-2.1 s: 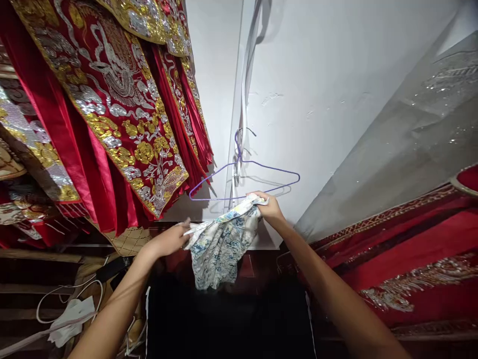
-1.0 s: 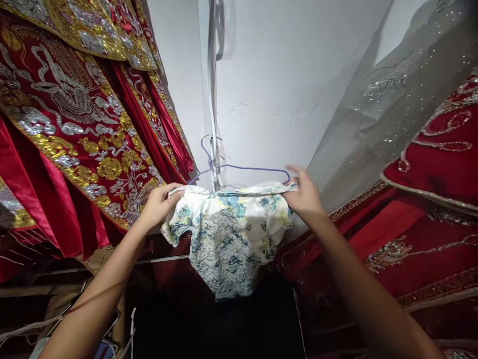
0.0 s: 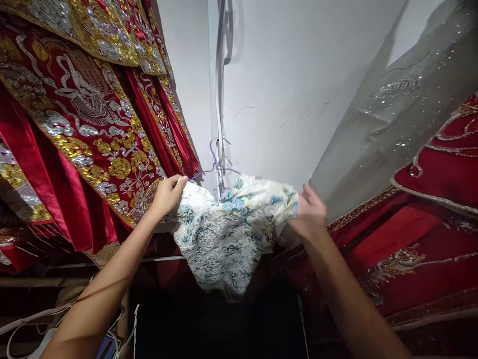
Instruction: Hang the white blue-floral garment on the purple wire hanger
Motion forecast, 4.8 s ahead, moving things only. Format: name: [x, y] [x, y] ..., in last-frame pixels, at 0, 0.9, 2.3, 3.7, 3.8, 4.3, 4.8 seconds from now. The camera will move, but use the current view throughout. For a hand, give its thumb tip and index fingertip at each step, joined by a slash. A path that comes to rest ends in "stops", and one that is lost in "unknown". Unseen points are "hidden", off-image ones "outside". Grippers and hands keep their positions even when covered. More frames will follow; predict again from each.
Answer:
white blue-floral garment: [230, 231] [211, 285] [221, 230] [227, 225] [232, 220] [227, 227] [228, 231]
purple wire hanger: [221, 178] [210, 220] [226, 169] [228, 177] stops
left hand: [188, 179]/[185, 191] [237, 198]/[239, 198] unknown
right hand: [300, 185]/[274, 183] [209, 230]/[214, 199] [241, 196]/[249, 166] [228, 257]/[228, 272] [226, 257]/[224, 270] [240, 188]/[237, 198] [235, 200]/[231, 210]

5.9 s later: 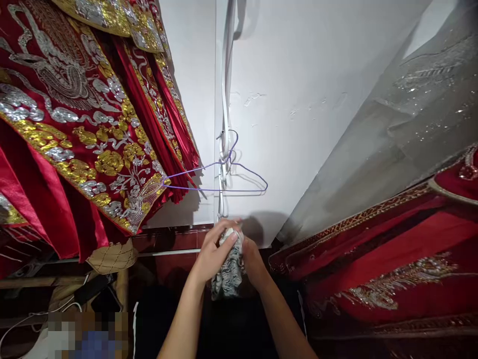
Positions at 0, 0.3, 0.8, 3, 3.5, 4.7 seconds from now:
white blue-floral garment: [229, 267] [232, 265] [209, 258] [235, 231] [255, 223] [208, 226]
purple wire hanger: [223, 176] [223, 176] [223, 176] [230, 173] [252, 160] [215, 157]
left hand: [237, 235]/[241, 230] [220, 252]/[217, 259] [170, 252]/[162, 263] [180, 175]/[184, 179] [223, 164]/[227, 159] unknown
right hand: [237, 239]/[227, 242] [236, 221]/[234, 219] [227, 202]/[222, 198] [275, 198]/[267, 195] [326, 195]/[313, 195] [250, 180]/[253, 151]

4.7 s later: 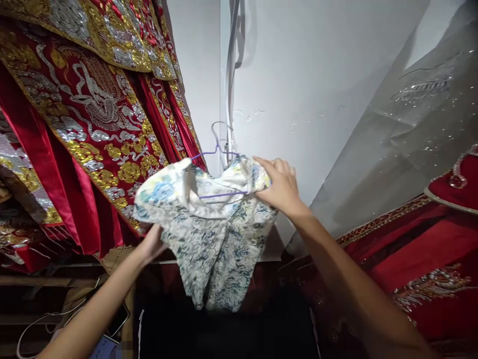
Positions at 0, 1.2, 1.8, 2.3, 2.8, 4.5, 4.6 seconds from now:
white blue-floral garment: [213, 231] [220, 224] [213, 236] [215, 230] [214, 232] [223, 219] [228, 219]
purple wire hanger: [219, 168] [226, 167] [227, 179] stops
right hand: [253, 188]/[255, 161] [262, 188]/[259, 162] [235, 249]/[237, 262] [236, 256]/[236, 270] [233, 260]/[233, 274] [227, 219]/[228, 228] [227, 222]/[227, 230]

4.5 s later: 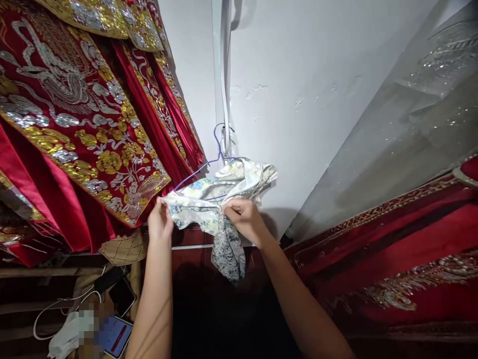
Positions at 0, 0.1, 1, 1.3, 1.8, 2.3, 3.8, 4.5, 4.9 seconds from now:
white blue-floral garment: [223, 209] [227, 209] [229, 256] [226, 241] [227, 229] [215, 236] [238, 224] [243, 272] [236, 291]
purple wire hanger: [218, 172] [218, 172] [218, 172] [218, 172] [231, 175] [231, 176] [224, 167] [221, 214] [228, 217]
right hand: [226, 209]/[228, 218] [226, 212]/[226, 221] [232, 223]/[227, 222] [242, 193]/[235, 186] [249, 198]/[255, 204] [240, 205]/[245, 213] [305, 177]/[278, 177] [240, 224]/[238, 194] [225, 234]/[225, 196]

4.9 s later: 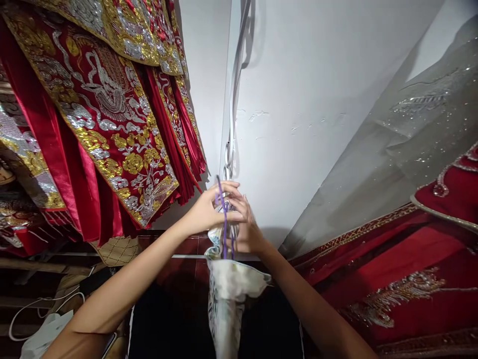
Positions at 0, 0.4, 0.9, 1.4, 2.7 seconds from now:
white blue-floral garment: [228, 289] [202, 279] [192, 264] [219, 235] [233, 220]
purple wire hanger: [226, 221] [211, 205] [223, 208] [225, 180] [234, 183]
left hand: [242, 218]/[240, 200] [223, 206]/[231, 196] [220, 207]/[228, 195] unknown
right hand: [220, 238]/[224, 203] [224, 238]/[229, 198] [231, 230]/[241, 187] [230, 211]/[237, 168] [232, 233]/[227, 243]

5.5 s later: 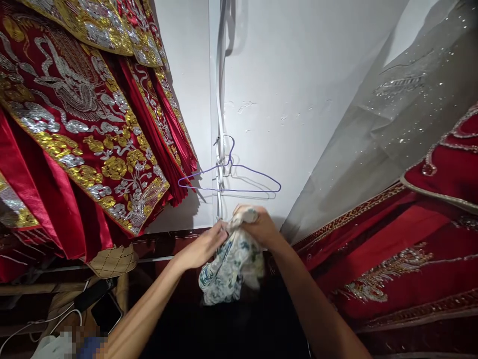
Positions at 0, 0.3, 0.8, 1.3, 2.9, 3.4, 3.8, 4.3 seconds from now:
white blue-floral garment: [230, 264] [223, 242] [231, 233] [236, 236] [257, 229] [211, 284] [198, 244] [241, 229]
purple wire hanger: [229, 177] [229, 177] [240, 180] [246, 182] [239, 163] [202, 216] [177, 190] [229, 171]
left hand: [227, 231]/[229, 234] [197, 238]/[192, 247] [193, 215]/[188, 219] [195, 211]/[187, 218] [210, 174]/[212, 166] [205, 215]/[210, 214] [177, 178]/[178, 168] [217, 161]/[217, 151]
right hand: [235, 224]/[235, 224] [236, 192]/[231, 181] [265, 209]/[260, 204] [269, 212]/[264, 207] [274, 170]/[260, 179] [237, 222]/[232, 207] [247, 199]/[241, 200] [290, 170]/[285, 174]

